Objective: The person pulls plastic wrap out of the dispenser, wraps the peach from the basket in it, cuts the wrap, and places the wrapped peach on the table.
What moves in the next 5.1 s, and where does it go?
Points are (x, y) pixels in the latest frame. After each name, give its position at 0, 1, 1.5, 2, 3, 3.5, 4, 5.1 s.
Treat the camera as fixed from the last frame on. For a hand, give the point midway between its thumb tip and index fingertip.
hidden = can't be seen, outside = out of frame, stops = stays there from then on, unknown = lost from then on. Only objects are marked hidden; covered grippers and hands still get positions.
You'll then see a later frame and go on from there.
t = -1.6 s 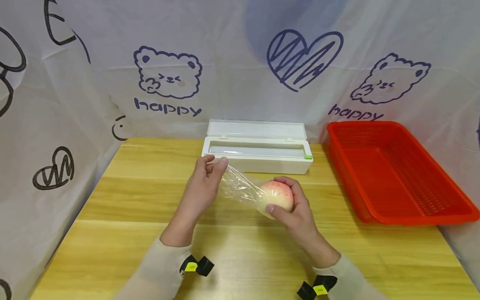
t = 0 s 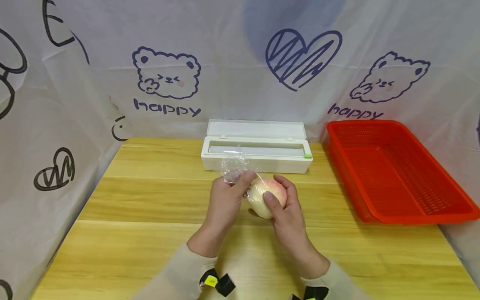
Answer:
pink and yellow peach: (267, 198) (262, 203) (256, 195) (257, 204) (256, 205) (257, 206) (257, 203) (253, 195)
clear plastic wrap sheet: (246, 181) (256, 194) (251, 189) (254, 204) (256, 206) (257, 207) (257, 203) (253, 195)
left hand: (252, 171) (260, 179) (253, 176) (250, 180) (246, 175) stops
right hand: (265, 183) (258, 191) (259, 184) (254, 191) (252, 182) (256, 182) (257, 175) (249, 175)

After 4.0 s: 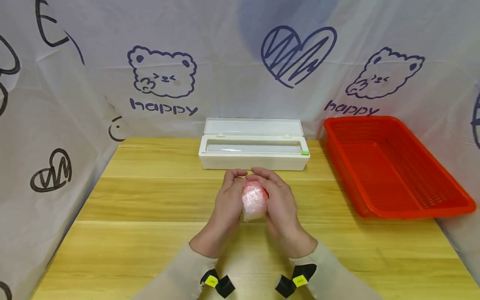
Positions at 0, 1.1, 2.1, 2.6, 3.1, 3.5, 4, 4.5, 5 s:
pink and yellow peach: (254, 200) (250, 193) (249, 187) (250, 188) (252, 187) (251, 190) (250, 189) (251, 189) (252, 184)
clear plastic wrap sheet: (254, 201) (250, 193) (249, 187) (250, 188) (252, 187) (251, 190) (250, 189) (251, 189) (252, 184)
right hand: (254, 172) (246, 172) (248, 164) (252, 166) (250, 164) (247, 167) (247, 166) (247, 166) (250, 162)

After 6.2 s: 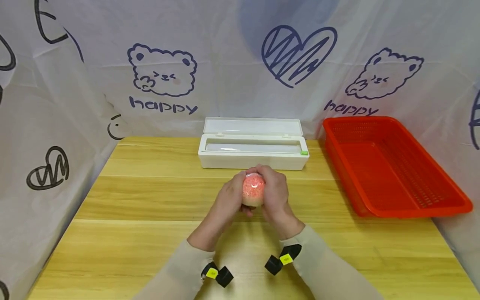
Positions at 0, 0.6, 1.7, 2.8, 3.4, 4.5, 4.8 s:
left hand: (249, 175) (245, 178) (252, 191) (246, 170) stops
right hand: (250, 168) (251, 165) (255, 164) (252, 162) (255, 164) (251, 171) (245, 183)

